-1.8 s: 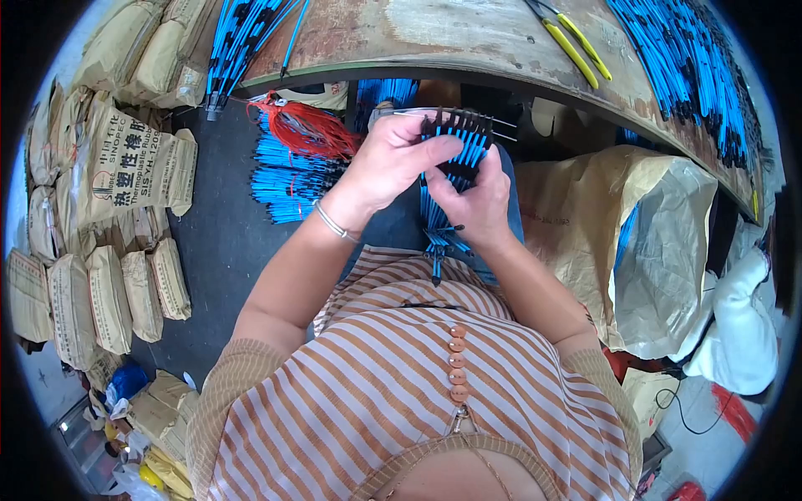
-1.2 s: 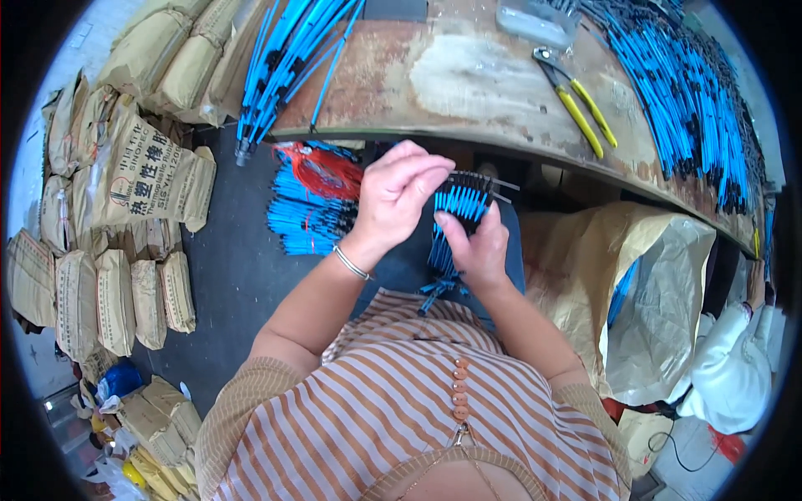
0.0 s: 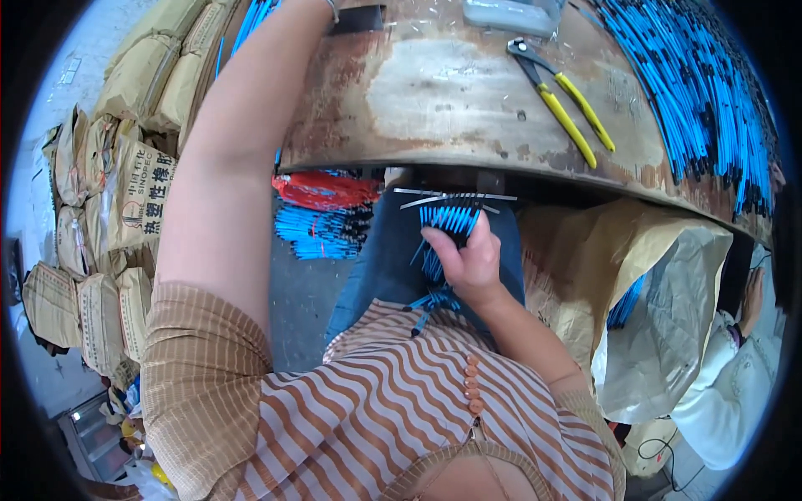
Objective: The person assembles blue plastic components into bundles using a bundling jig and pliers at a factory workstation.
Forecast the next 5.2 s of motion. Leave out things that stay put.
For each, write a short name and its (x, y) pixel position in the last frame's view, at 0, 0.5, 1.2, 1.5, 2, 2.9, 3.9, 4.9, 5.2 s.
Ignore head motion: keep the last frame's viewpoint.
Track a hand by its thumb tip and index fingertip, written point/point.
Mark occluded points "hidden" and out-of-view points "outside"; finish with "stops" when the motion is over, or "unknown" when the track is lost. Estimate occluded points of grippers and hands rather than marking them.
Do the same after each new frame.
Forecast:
bundle of blue umbrella ribs with black joints: (445, 228) (441, 235) (433, 242) (439, 236) (432, 238) (424, 246) stops
grey slotted plastic hub: hidden (384, 173) (373, 185) (369, 189) (367, 187) hidden (374, 191) (383, 193) (383, 195)
left hand: outside (378, 189)/(378, 157) (399, 197)/(412, 193) (349, 179)/(376, 167) (351, 182)/(367, 160) (404, 214)/(400, 211) (360, 189)/(374, 162) (398, 229)/(379, 166) (391, 225)/(380, 171)
right hand: (429, 231)/(448, 214) (422, 240)/(444, 223) (416, 244)/(437, 221) (422, 242)/(443, 221) (414, 243)/(434, 224) (415, 242)/(436, 223) (406, 245)/(426, 223) (404, 242)/(425, 218) (401, 248)/(423, 220)

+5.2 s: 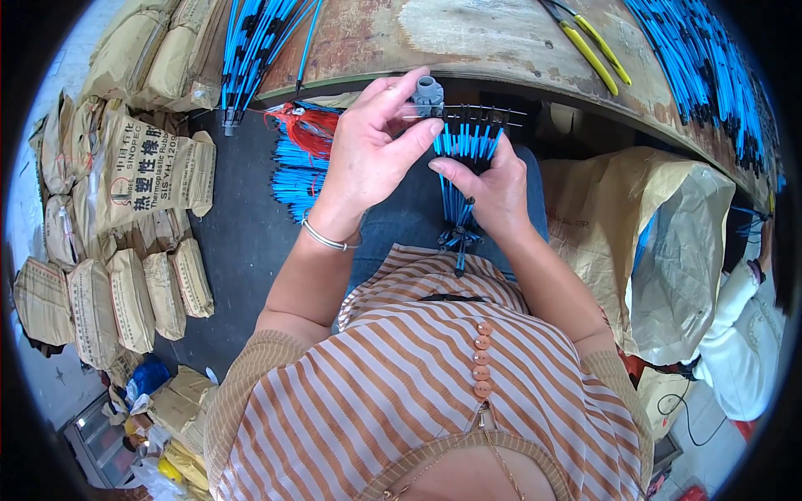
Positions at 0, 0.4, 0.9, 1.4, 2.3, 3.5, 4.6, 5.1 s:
bundle of blue umbrella ribs with black joints: (464, 153) (456, 171) (446, 172) (448, 171) (442, 179) (435, 194) (453, 182) (437, 180)
grey slotted plastic hub: (427, 96) (427, 103) (422, 104) (419, 96) (410, 102) (406, 141) (437, 90) (407, 103)
left hand: (435, 128)/(425, 74) (432, 130)/(425, 85) (422, 130)/(415, 88) (428, 124)/(413, 87) (417, 127)/(407, 93) (396, 175)/(413, 120) (447, 110)/(427, 83) (417, 123)/(395, 87)
right hand: (437, 162)/(460, 134) (442, 160)/(461, 141) (437, 153)/(460, 133) (437, 145)/(459, 127) (434, 147)/(453, 134) (428, 161)/(437, 177) (443, 139)/(445, 139) (437, 139)/(444, 134)

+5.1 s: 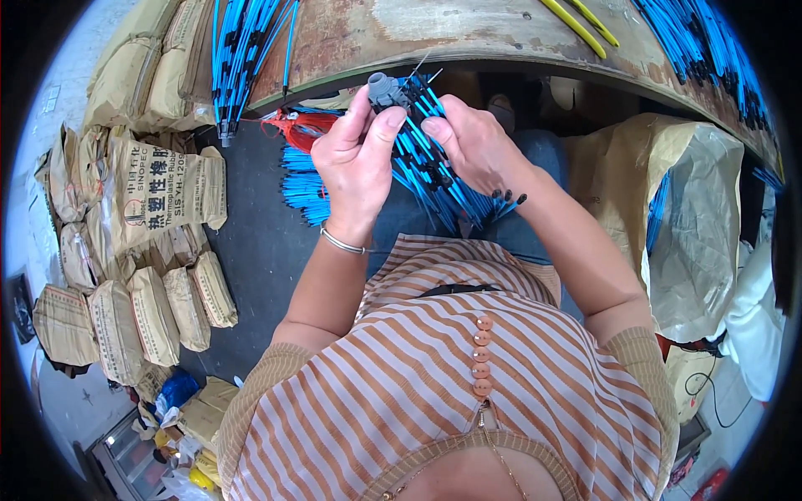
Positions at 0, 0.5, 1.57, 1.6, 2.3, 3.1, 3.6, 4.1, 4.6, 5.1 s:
bundle of blue umbrella ribs with black joints: (429, 165) (421, 172) (419, 184) (419, 185) (413, 195) (422, 182) (428, 189) (421, 201) (465, 214) (474, 211)
grey slotted plastic hub: (386, 93) (376, 93) (369, 126) (369, 127) (355, 129) (360, 119) (397, 114) (394, 122) (465, 142) (451, 141)
yellow-handled pliers: (570, 15) (570, 15) (570, 15) (570, 15) (570, 15) outside (559, 81) (502, 107) (554, 196) (536, 198)
left hand: (399, 111)/(372, 79) (399, 107)/(378, 84) (401, 137)/(389, 108) (403, 142)/(392, 110) (391, 119)/(386, 114) (401, 115)/(395, 112) (447, 127)/(436, 97) (464, 149)/(435, 112) (509, 205)/(508, 125) (484, 187)/(498, 144)
right hand: (424, 125)/(433, 119) (409, 134)/(427, 122) (421, 153)/(418, 137) (423, 156)/(420, 141) (412, 154)/(409, 143) outside (532, 137)/(521, 65) (540, 116)/(495, 92) (596, 259)/(557, 215) (568, 268)/(539, 215)

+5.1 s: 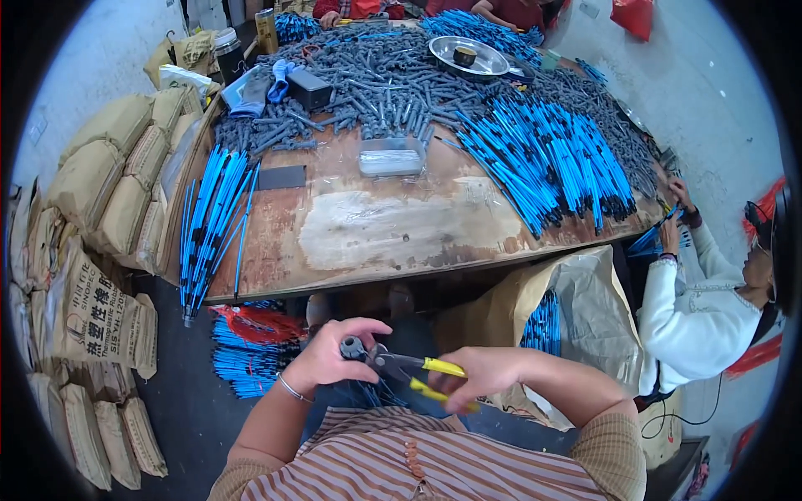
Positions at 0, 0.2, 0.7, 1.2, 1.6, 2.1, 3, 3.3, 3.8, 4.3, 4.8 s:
bundle of blue umbrella ribs with black joints: (373, 391) (376, 383) (361, 391) (358, 388) (358, 387) (358, 389) (356, 385) (352, 390) (351, 389) (358, 385) (355, 382)
grey slotted plastic hub: (353, 347) (357, 339) (350, 347) (357, 340) (357, 335) (355, 340) (339, 333) (339, 340) (334, 340) (344, 332) (341, 330)
yellow-handled pliers: (420, 373) (422, 365) (416, 370) (420, 373) (419, 347) (420, 359) (426, 317) (371, 334) (367, 316) (371, 321) (358, 338)
left hand: (378, 375)/(385, 345) (379, 370)/(387, 343) (379, 371)/(379, 348) (387, 373)/(385, 347) (390, 357)/(381, 340) (387, 362)/(378, 347) (374, 362)/(366, 329) (371, 374)/(363, 335) (371, 372)/(361, 340) (381, 364)/(366, 327) (378, 358)/(358, 325)
right hand: (451, 414)/(427, 383) (463, 408)/(427, 393) (448, 406)/(416, 375) (458, 403)/(416, 381) (458, 364)/(426, 330) (448, 370)/(440, 366) (426, 337)/(435, 291) (374, 355)/(380, 304) (366, 350)/(369, 309) (369, 342)/(380, 304) (367, 342)/(369, 314)

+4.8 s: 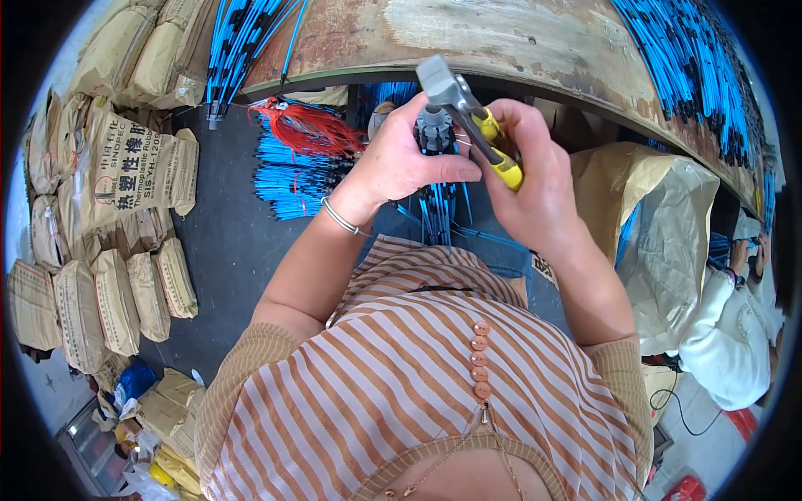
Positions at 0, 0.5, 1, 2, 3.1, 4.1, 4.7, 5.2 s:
bundle of blue umbrella ribs with black joints: (437, 203) (433, 199) (434, 197) (439, 219) (438, 225) (437, 228) (431, 206) (382, 165)
grey slotted plastic hub: (434, 124) (415, 115) (418, 115) (451, 146) (458, 157) (447, 153) (403, 130) (284, 103)
yellow-handled pliers: (477, 128) (511, 147) (519, 139) (540, 197) (536, 228) (529, 212) (527, 139) (554, 52)
left hand: (480, 175)/(459, 123) (457, 170)/(448, 123) (459, 159)/(455, 126) (482, 196)/(488, 154) (479, 223)/(493, 182) (475, 208)/(481, 175) (446, 183)/(463, 132) (332, 103)/(336, 71)
right hand: (472, 146)/(486, 106) (531, 161)/(523, 110) (542, 152)/(514, 123) (560, 238)/(551, 171) (556, 299)/(540, 240) (560, 232)/(539, 198) (549, 179)/(547, 156) (568, 91)/(571, 61)

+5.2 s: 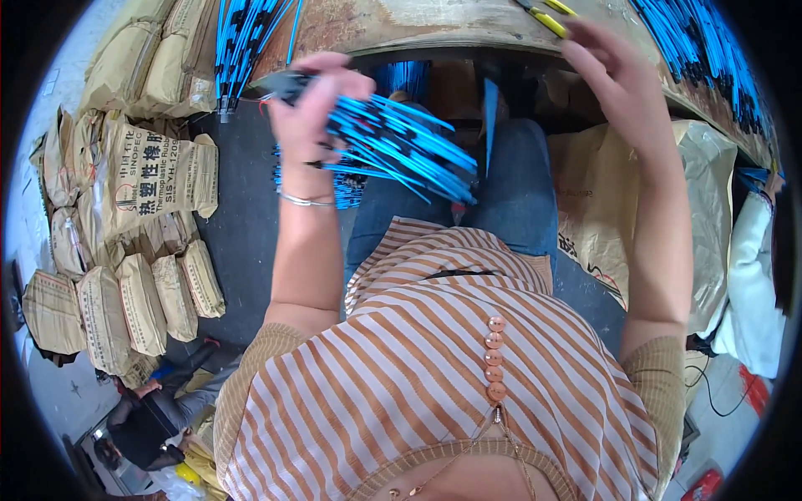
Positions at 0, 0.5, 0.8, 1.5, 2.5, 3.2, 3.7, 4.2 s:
bundle of blue umbrella ribs with black joints: (388, 140) (474, 128) (554, 158) (498, 188) (522, 177) (515, 172) (516, 166) (475, 149)
yellow-handled pliers: (546, 15) (567, 32) stops
left hand: (334, 83)/(336, 55) (265, 86)/(308, 58) (400, 102)/(398, 100) (473, 188)/(476, 173) (486, 161)/(481, 157) (483, 158)/(476, 153) (489, 165)/(484, 156) (481, 174)/(475, 144)
right hand: (567, 52)/(567, 23) (562, 179)/(560, 78) (583, 193)/(604, 109) (475, 201)/(511, 125) (526, 155)/(537, 134) (507, 156)/(520, 139) (502, 145)/(519, 130) (478, 177)/(490, 114)

